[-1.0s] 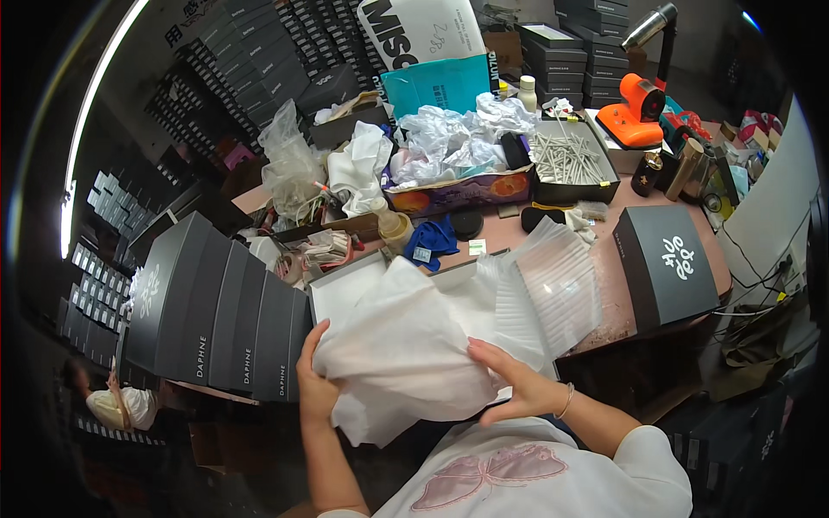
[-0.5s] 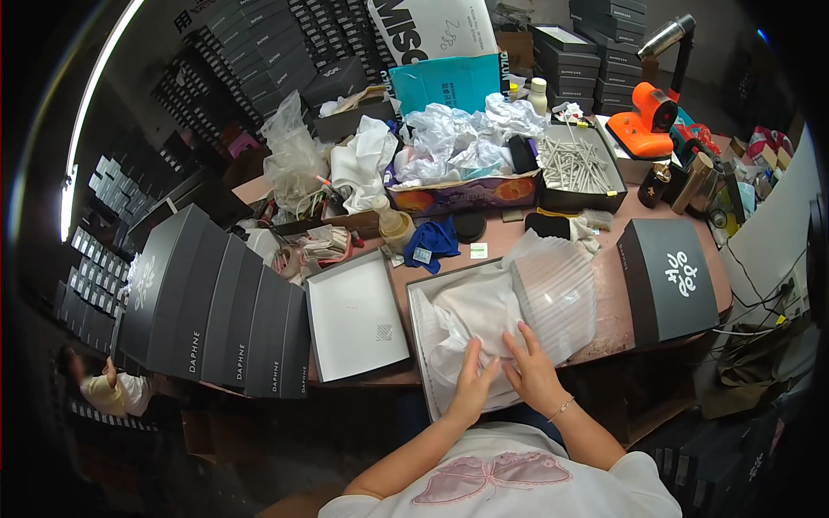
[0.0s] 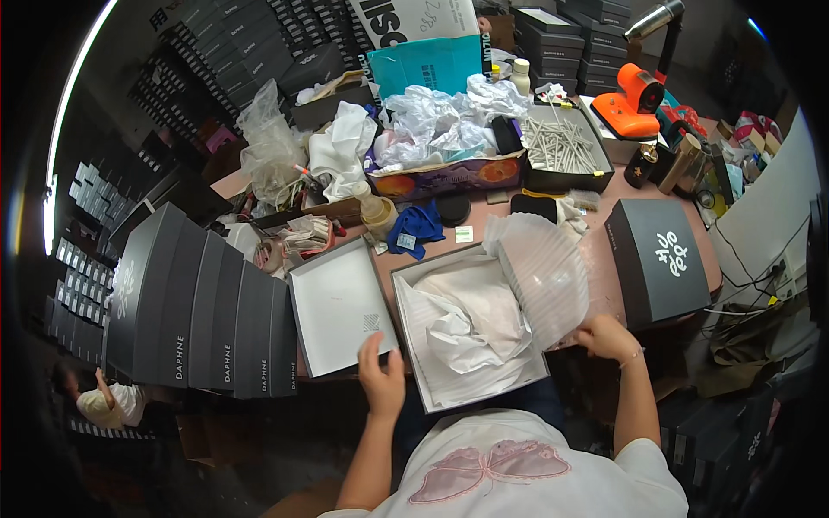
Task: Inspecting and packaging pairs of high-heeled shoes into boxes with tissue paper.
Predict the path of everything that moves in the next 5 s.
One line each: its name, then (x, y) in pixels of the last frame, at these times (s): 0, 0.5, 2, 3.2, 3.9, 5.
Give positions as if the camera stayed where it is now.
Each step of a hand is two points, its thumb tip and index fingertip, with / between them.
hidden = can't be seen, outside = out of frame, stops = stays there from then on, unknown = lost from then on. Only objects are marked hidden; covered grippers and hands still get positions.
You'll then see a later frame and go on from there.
translucent ribbed foam sheet: (541, 275) (464, 316) hidden hidden hidden hidden
gray shoebox base: (468, 332) (468, 332) (623, 262) (622, 250) stops
gray shoebox lid with logo: (341, 307) (331, 302) (673, 242) (680, 228) stops
gray shoebox lid with logo: (132, 290) (132, 290) (132, 290) (211, 370) (464, 326) (452, 304)
left hand: (404, 349)/(394, 335) (375, 323)/(368, 328) (625, 357)/(631, 318) (262, 407)/(267, 376) (411, 343)/(419, 337) (402, 312)/(417, 304)
right hand: (572, 333)/(575, 335) (456, 366)/(447, 327) (696, 226)/(705, 208) (390, 380)/(353, 388) (533, 329)/(532, 332) (568, 274)/(551, 273)

